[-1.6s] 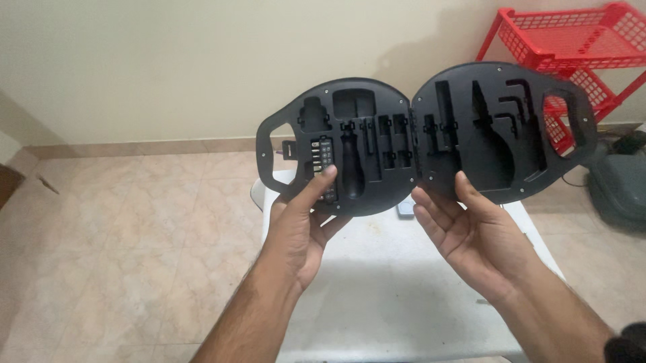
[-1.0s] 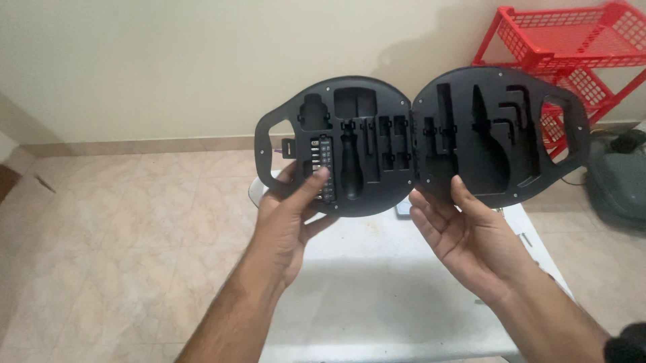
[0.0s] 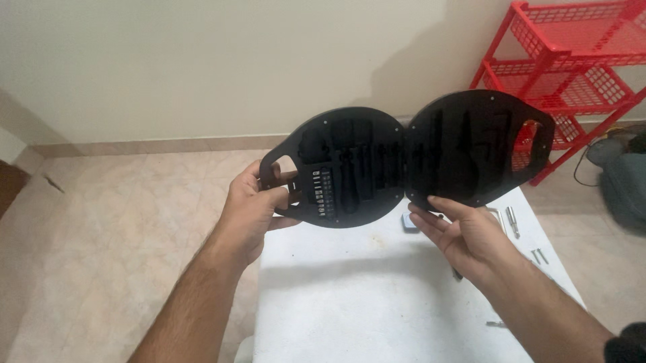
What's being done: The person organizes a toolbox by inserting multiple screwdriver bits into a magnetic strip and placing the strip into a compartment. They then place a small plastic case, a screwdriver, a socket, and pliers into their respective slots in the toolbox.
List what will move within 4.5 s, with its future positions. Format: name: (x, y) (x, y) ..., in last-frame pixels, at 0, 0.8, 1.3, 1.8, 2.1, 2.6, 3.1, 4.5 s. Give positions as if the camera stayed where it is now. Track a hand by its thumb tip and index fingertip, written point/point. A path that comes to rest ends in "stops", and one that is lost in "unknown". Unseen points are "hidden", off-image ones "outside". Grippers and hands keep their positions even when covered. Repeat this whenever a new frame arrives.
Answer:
black hinged tool case: (406, 159) (393, 165) (383, 170) (381, 171) (386, 167) (387, 169) (386, 166) (390, 171)
small blue square tape measure: (409, 222) (409, 222) (409, 222) (409, 222) (409, 222) (409, 222) (409, 222) (397, 230)
left hand: (286, 199)/(291, 175) (280, 196)/(286, 175) (279, 200)/(288, 178) (281, 201)/(292, 179) (287, 199)/(297, 175) (291, 193)/(292, 171) (284, 195)/(277, 174) (303, 212)/(263, 191)
right hand: (431, 200)/(434, 193) (471, 179)/(524, 158) (461, 163)/(499, 139) (469, 158)/(497, 135) (475, 153)/(500, 127) (479, 162)/(505, 135) (505, 167)/(537, 137) (398, 238)/(407, 219)

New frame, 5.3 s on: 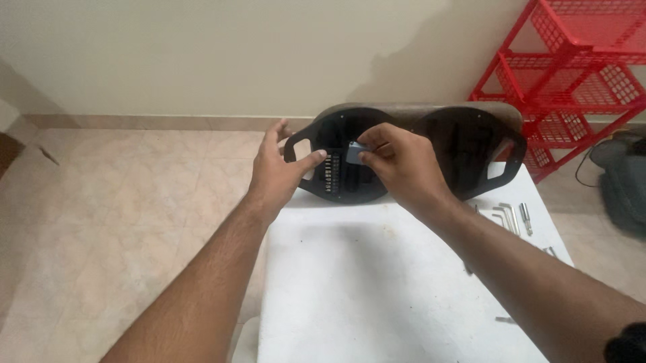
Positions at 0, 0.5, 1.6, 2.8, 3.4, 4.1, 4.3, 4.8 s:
black hinged tool case: (406, 153) (396, 153) (429, 179) hidden hidden hidden hidden hidden
small blue square tape measure: (357, 153) (439, 132) outside (417, 120) (372, 143) (374, 137) (372, 140) (413, 102)
left hand: (322, 153)/(281, 121) (283, 151)/(306, 157) (230, 176)/(306, 164) unknown
right hand: (362, 154)/(362, 140) (445, 148)/(452, 135) outside/(624, 144) (429, 122)/(427, 102) (385, 136)/(385, 126) (359, 147)/(387, 121) (368, 157)/(388, 127) (413, 86)/(414, 71)

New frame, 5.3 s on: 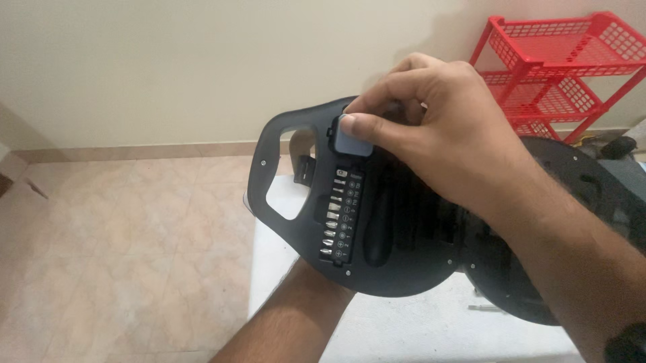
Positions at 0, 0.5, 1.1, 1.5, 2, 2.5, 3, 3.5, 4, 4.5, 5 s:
black hinged tool case: hidden hidden (464, 219) (468, 233) (461, 245) (420, 226) (442, 232) (444, 230) (441, 225) (435, 220) (386, 185)
small blue square tape measure: (353, 136) (347, 135) (352, 146) (356, 151) (365, 150) (390, 105) (389, 97) (392, 96) (382, 98) (371, 99) (301, 100)
right hand: (352, 125)/(357, 121) (351, 125)/(356, 122) (349, 133)/(377, 109) (357, 137)/(372, 127) (364, 137)/(382, 128) (401, 103)/(407, 57) (402, 87)/(406, 71) (408, 85)/(442, 61) (389, 112)/(402, 105) (385, 110)/(416, 93) (478, 153)/(474, 182)

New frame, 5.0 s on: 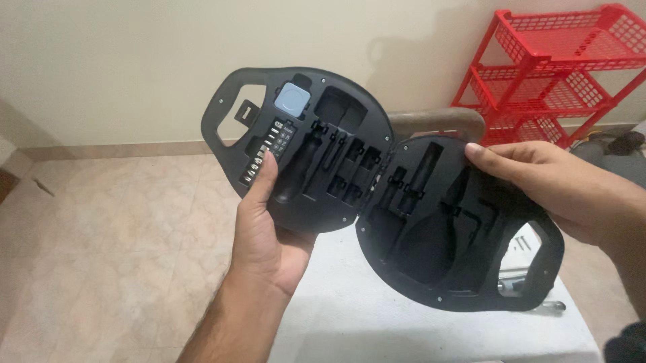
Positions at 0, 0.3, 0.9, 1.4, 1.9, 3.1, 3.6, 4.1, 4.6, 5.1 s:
black hinged tool case: (376, 184) (372, 185) (328, 261) (348, 249) (379, 202) (377, 181) (376, 177) (374, 174) (363, 173) (368, 171)
small blue square tape measure: (292, 100) (284, 110) (253, 203) (269, 202) (296, 164) (290, 149) (289, 147) (289, 137) (280, 136) (289, 130)
left hand: (268, 157)/(291, 147) (265, 163)/(291, 151) (237, 250)/(261, 238) (264, 249)/(284, 239) (294, 214)/(307, 209) (289, 195)/(306, 191) (286, 193)/(306, 189) (281, 185)/(304, 183) (272, 182)/(293, 178) (278, 174)/(301, 174)
right hand: (472, 152)/(469, 181) (477, 163)/(477, 183) (443, 265)/(438, 275) (471, 239)/(456, 257) (500, 179)/(490, 198) (516, 156)/(490, 165) (512, 152)/(496, 171) (508, 159)/(481, 166) (502, 166)/(478, 171) (506, 173)/(479, 177)

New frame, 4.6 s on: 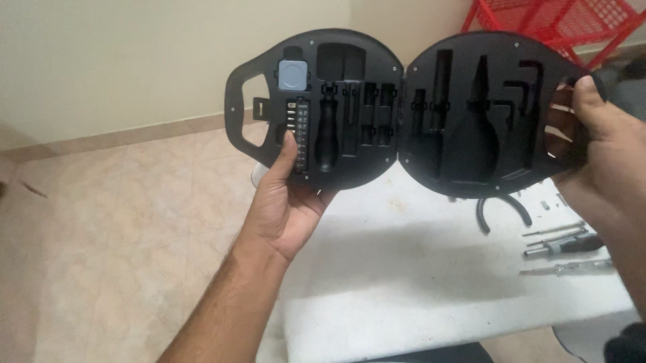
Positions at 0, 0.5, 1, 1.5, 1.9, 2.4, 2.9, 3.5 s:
black hinged tool case: (402, 113) (408, 111) (406, 103) (411, 111) (419, 116) (404, 125) (411, 141) (404, 143)
small blue square tape measure: (293, 75) (303, 66) (301, 60) (305, 76) (311, 103) (293, 102) (292, 109) (288, 115)
left hand: (291, 134)/(313, 129) (296, 124)/(321, 124) (295, 118)/(320, 118) (307, 133)/(324, 133) (324, 151)/(331, 151) (293, 148)/(317, 147) (287, 159)/(315, 159) (277, 161)/(308, 162)
right hand: (589, 84)/(549, 96) (597, 93)/(551, 103) (599, 78)/(558, 90) (583, 77)/(551, 94) (584, 55)/(546, 79) (564, 82)/(535, 96) (577, 97)/(545, 112) (568, 100)/(534, 109)

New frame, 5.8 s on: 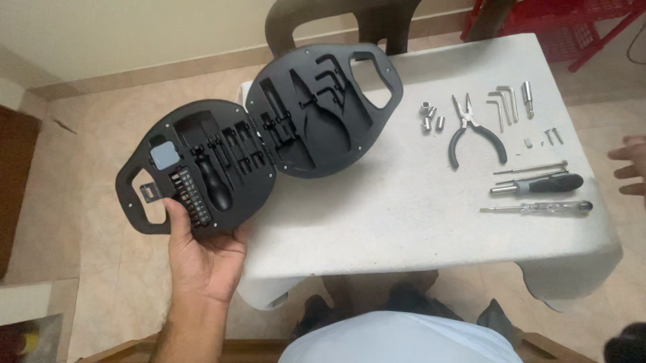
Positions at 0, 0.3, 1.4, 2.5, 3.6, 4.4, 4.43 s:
black hinged tool case: (260, 139) (275, 135) (314, 50) (323, 53) (350, 77) (350, 90) (350, 90)
small blue square tape measure: (165, 155) (174, 146) (185, 57) (196, 44) (215, 36) (220, 37) (220, 38)
black and grey screwdriver: (538, 186) (532, 185) (314, 109) (200, 94) (195, 94) (194, 101) (193, 101)
left hand: (166, 197)/(199, 180) (175, 190)/(205, 177) (197, 120)/(238, 101) (198, 118)/(250, 102) (251, 132)/(258, 106) (250, 136)/(254, 111) (249, 136)/(254, 111)

